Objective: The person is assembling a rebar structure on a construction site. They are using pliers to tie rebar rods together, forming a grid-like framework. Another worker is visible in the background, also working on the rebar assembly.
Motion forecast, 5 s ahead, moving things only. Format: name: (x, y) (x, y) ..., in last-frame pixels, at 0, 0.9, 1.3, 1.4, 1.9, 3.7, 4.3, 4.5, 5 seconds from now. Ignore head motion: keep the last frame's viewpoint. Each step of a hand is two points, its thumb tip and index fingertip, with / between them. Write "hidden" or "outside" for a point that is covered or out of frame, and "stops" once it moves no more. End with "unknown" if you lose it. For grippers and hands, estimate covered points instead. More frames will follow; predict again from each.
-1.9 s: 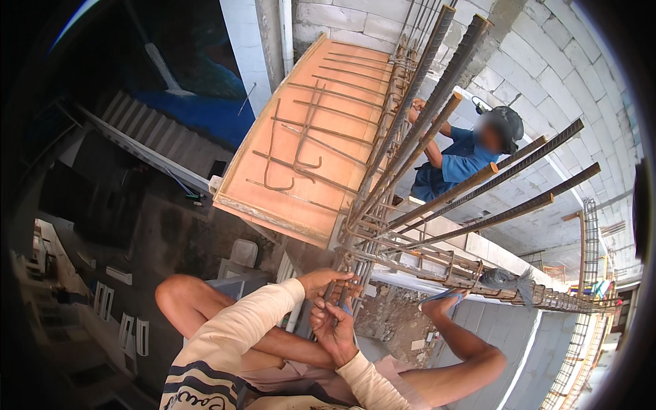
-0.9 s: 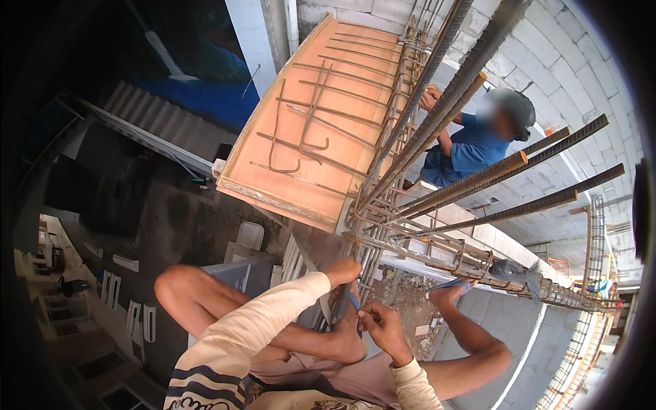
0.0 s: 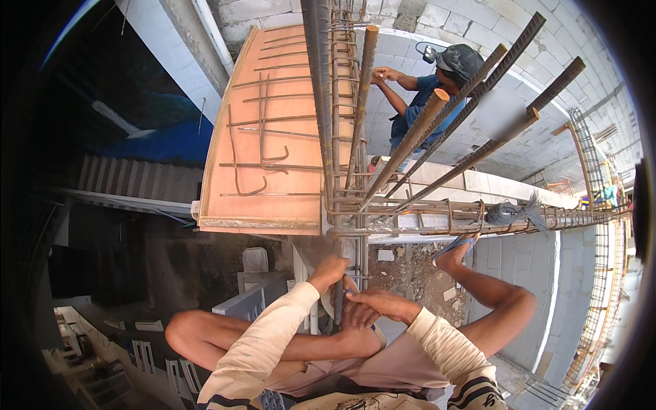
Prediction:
steel tying pliers: (339, 300) (341, 300) (336, 302) (336, 300) (344, 282) (341, 293) stops
left hand: (350, 260)/(348, 271) (348, 254)/(345, 270) (350, 251)/(342, 270) (350, 251)/(342, 270) (333, 240)/(328, 234) (348, 257)/(345, 265) (349, 254)/(350, 257) (348, 254)/(347, 261) (337, 250)/(343, 259)
right hand: (350, 295)/(350, 311) (359, 310)/(354, 311) (329, 300)/(329, 298) (329, 300)/(329, 298) (339, 301)/(341, 289) (337, 293)/(333, 292) (344, 285)/(334, 288) (326, 297)/(332, 284) (339, 300)/(331, 283)

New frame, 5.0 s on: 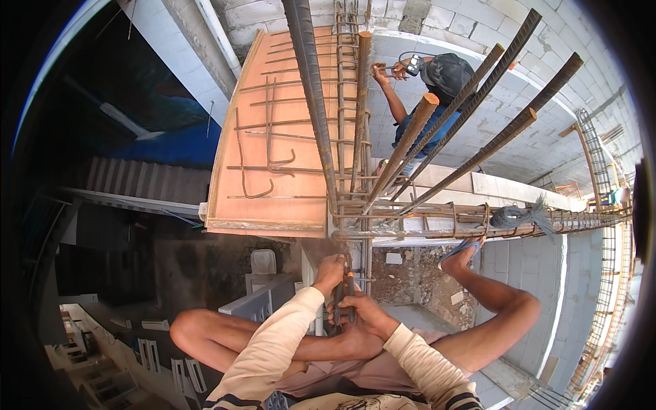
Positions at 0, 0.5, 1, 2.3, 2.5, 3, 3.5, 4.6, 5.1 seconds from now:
steel tying pliers: (343, 291) (349, 302) (392, 280) (488, 229) (473, 226) stops
short piece of tie wire: hidden hidden (375, 263) (300, 236) (303, 239) (348, 272) (379, 275) (395, 282) hidden
left hand: (342, 252)/(348, 261) (348, 252)/(348, 259) (372, 265)/(374, 264) (293, 231)/(307, 232) (297, 232)/(310, 232) (337, 251)/(346, 253) (355, 262)/(365, 266) (374, 239)/(370, 231) (508, 140)/(493, 131)
right hand: (343, 303)/(335, 285) (357, 319)/(349, 287) (383, 285)/(386, 264) (486, 225)/(485, 227) (472, 225)/(478, 226) (358, 288)/(360, 270) (391, 278)/(381, 276) (405, 284)/(399, 286) (461, 219)/(454, 226)

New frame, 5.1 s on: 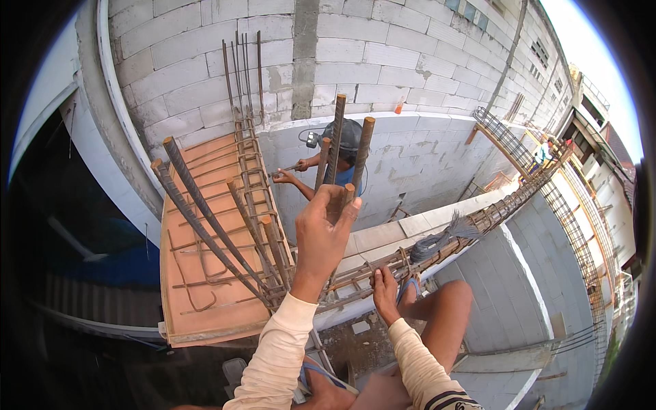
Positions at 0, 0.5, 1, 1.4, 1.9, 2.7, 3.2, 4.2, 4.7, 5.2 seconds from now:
left hand: (359, 204)/(350, 201) (357, 223)/(353, 232) (360, 243)/(345, 251) (342, 274)/(323, 274) (358, 264)/(337, 261) (354, 241)/(340, 238) (358, 226)/(346, 199) (321, 299)/(313, 285) (322, 295)/(315, 283) (322, 296)/(310, 287)
right hand: (379, 272)/(377, 279) (360, 277)/(360, 278) (355, 288)/(355, 286) (356, 287)/(356, 286) (353, 291)/(354, 292) (352, 289)/(352, 289) (361, 281)/(360, 282) (324, 267)/(325, 263) (322, 267)/(325, 265) (350, 269)/(354, 263)

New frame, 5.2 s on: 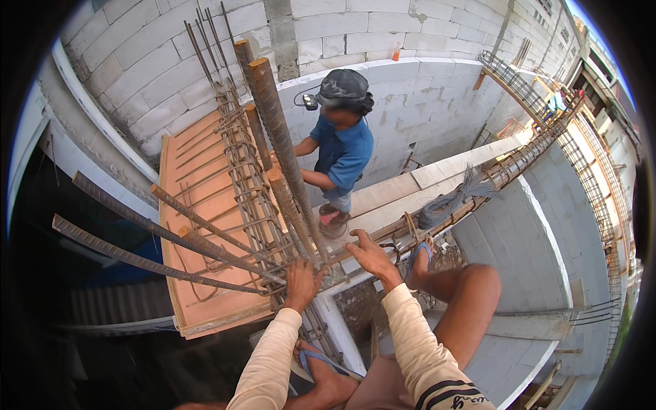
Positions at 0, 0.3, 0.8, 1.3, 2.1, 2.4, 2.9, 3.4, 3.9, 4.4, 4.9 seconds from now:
short piece of tie wire: (333, 263) (340, 268) (347, 276) (345, 277) (332, 269) (331, 268) (331, 267) (332, 267) (336, 266) (337, 265) (332, 266)
right hand: (347, 244)/(354, 234) (356, 260)/(356, 255) (367, 262)/(367, 260) (364, 265)/(364, 265) (337, 266)/(332, 260) (338, 265)/(334, 260) (340, 265)/(333, 258) (341, 265)/(335, 260) (343, 261)/(338, 258) (341, 263)/(343, 258) (335, 266)/(336, 260)

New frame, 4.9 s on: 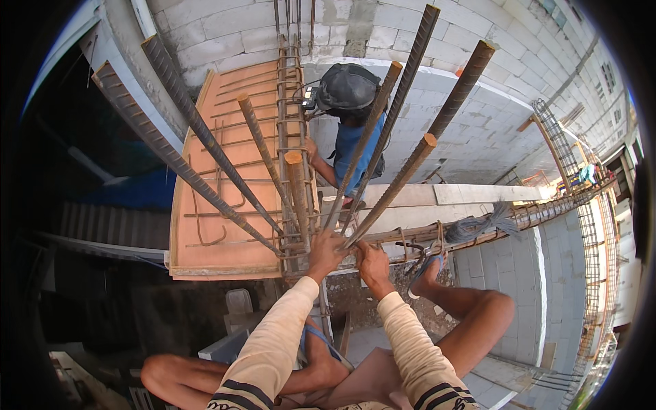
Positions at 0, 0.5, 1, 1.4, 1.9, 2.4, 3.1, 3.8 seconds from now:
steel tying pliers: (412, 248) (412, 248) (412, 248) (412, 248) (412, 248) (420, 251) (424, 254) (441, 252)
right hand: (357, 249)/(358, 244) (363, 243)/(363, 242) (364, 242)/(362, 245) (364, 244)/(368, 242) (367, 252)/(365, 247) (422, 254)/(424, 248) (413, 263)/(416, 265) (441, 278)/(435, 262)

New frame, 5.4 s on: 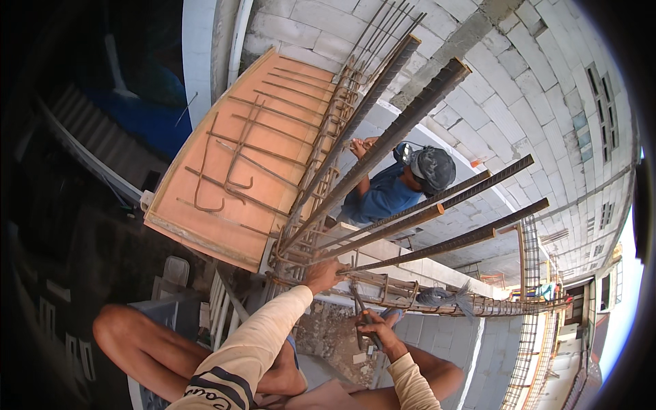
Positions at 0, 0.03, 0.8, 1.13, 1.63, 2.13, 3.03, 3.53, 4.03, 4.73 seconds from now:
steel tying pliers: (362, 310) (361, 310) (362, 298) (366, 297) (377, 294) (372, 297) (372, 292) (373, 292) (375, 291) (367, 296)
left hand: (345, 276)/(346, 266) (345, 278)/(346, 267) (343, 277)/(346, 265) (343, 276)/(346, 264) (342, 276)/(345, 264) (343, 277)/(344, 266) (343, 277)/(344, 264) (343, 276)/(344, 264) (343, 276)/(343, 263) (348, 291)/(341, 277)
right hand: (361, 328)/(359, 316) (361, 328)/(360, 317) (363, 318)/(364, 310) (372, 313)/(377, 307) (386, 310)/(395, 287) (384, 306)/(385, 307) (384, 314)/(389, 299) (381, 311)/(389, 294) (388, 313)/(396, 293) (387, 300)/(379, 315)

